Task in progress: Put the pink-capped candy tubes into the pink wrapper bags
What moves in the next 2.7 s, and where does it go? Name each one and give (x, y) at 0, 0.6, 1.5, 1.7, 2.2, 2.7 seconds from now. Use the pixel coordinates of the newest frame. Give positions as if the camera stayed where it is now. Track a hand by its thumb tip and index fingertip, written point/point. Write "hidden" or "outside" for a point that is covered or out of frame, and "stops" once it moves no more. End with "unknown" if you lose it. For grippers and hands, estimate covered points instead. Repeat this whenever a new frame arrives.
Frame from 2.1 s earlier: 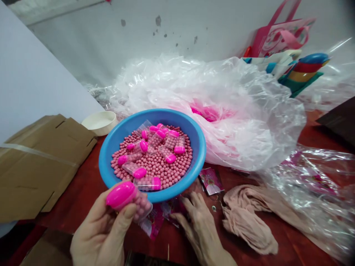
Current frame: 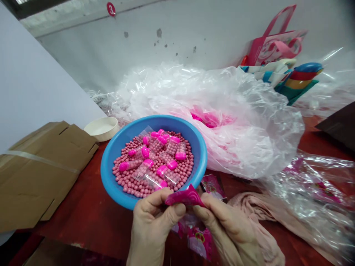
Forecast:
pink-capped candy tube: (168, 175) (168, 175) (165, 172) (165, 164) (161, 174) (178, 178)
pink printed wrapper bag: (186, 199) (170, 198) (121, 169) (126, 165) (135, 164) (148, 161)
left hand: (187, 204)/(181, 195) (164, 188)/(161, 186) (114, 161)/(112, 167) (112, 158)/(116, 160) (121, 157)/(127, 157) (150, 163)/(146, 162)
right hand: (195, 209)/(188, 215) (172, 205)/(176, 214) (167, 175)/(171, 176) (168, 170)/(174, 171) (151, 181)/(158, 185) (167, 185)/(171, 193)

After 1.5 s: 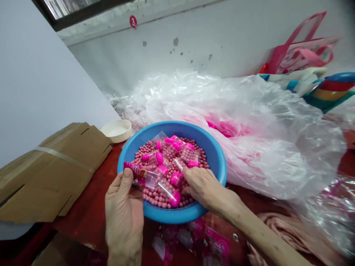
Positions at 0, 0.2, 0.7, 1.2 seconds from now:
pink-capped candy tube: (180, 180) (181, 173) (183, 185) (201, 191)
pink printed wrapper bag: (142, 175) (145, 171) (155, 172) (172, 170)
left hand: (135, 167)/(133, 172) (133, 163)/(136, 165) (142, 163)/(147, 164) (174, 173)/(168, 171)
right hand: (182, 185)/(186, 185) (183, 179)/(191, 181) (173, 191)/(178, 195) (189, 197)/(192, 206)

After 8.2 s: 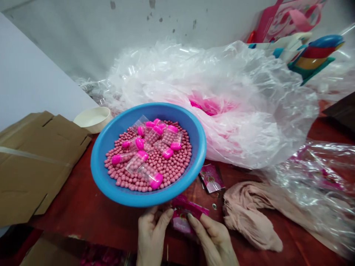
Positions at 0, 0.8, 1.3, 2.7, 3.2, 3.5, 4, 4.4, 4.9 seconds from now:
pink-capped candy tube: (151, 177) (151, 177) (151, 177) (151, 177) (151, 177) (151, 177) (151, 177) (156, 167) (163, 151)
pink printed wrapper bag: (187, 213) (198, 222) (218, 224) (164, 209) (134, 173) (127, 170) (131, 159) (119, 152) (117, 153)
left hand: (171, 207)/(173, 206) (201, 214)/(203, 221) (218, 219)/(213, 227) (167, 204)/(166, 211) (128, 167)/(129, 161) (126, 156)/(120, 159) (125, 151)/(126, 150) (109, 146)/(111, 145) (107, 146)/(108, 145)
right hand: (191, 215)/(182, 223) (205, 226)/(200, 235) (218, 234)/(208, 221) (172, 215)/(162, 223) (151, 183)/(142, 187) (137, 185)/(138, 172) (148, 155)/(153, 173) (153, 176)/(143, 167) (149, 146)/(162, 152)

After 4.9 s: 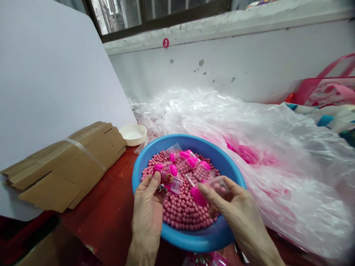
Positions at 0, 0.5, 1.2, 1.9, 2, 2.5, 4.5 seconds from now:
pink-capped candy tube: (210, 191) (203, 194) (203, 194) (203, 195) (204, 195) (210, 194) hidden
pink printed wrapper bag: (168, 180) (172, 182) (172, 183) (172, 185) (172, 187) (180, 183) (183, 178)
left hand: (162, 170)/(161, 169) (165, 172)/(162, 171) (178, 179)/(168, 170) (187, 186)/(170, 165) (188, 187)/(169, 168) (197, 189)/(191, 187) (169, 187)/(174, 187)
right hand: (199, 182)/(206, 192) (197, 185)/(200, 190) (201, 184)/(202, 190) (201, 186)/(203, 191) (203, 187)/(204, 193) (210, 189)/(208, 192) unknown

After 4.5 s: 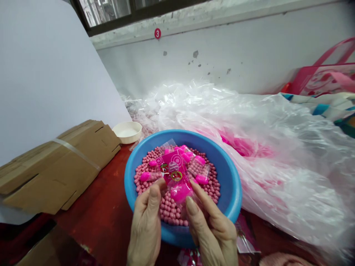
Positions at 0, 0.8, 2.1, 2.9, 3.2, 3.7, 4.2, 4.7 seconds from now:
pink printed wrapper bag: (174, 174) (169, 183) (162, 176) (161, 191) (164, 191) (162, 188) (166, 194) (166, 192)
left hand: (159, 184)/(165, 183) (170, 198)/(171, 200) (163, 184)/(165, 186) (167, 180)/(162, 181) (162, 180)/(161, 188) (153, 174)/(156, 183) (156, 175)/(158, 185) (157, 175)/(157, 180)

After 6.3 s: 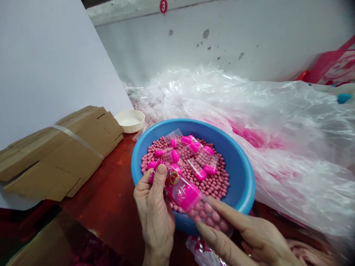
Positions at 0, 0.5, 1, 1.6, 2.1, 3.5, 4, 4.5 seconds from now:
pink-capped candy tube: (203, 209) (202, 204) (201, 200) (208, 200) (213, 200) (208, 200) (198, 196) (199, 199)
pink printed wrapper bag: (174, 181) (175, 181) (179, 171) (190, 170) (197, 171) (186, 171) (180, 170) (184, 177)
left hand: (163, 165)/(166, 169) (166, 165)/(168, 167) (181, 172)/(182, 170) (203, 182)/(202, 174) (208, 189)/(204, 176) (195, 185)/(195, 181) (185, 180)/(188, 181) (207, 192)/(200, 191)

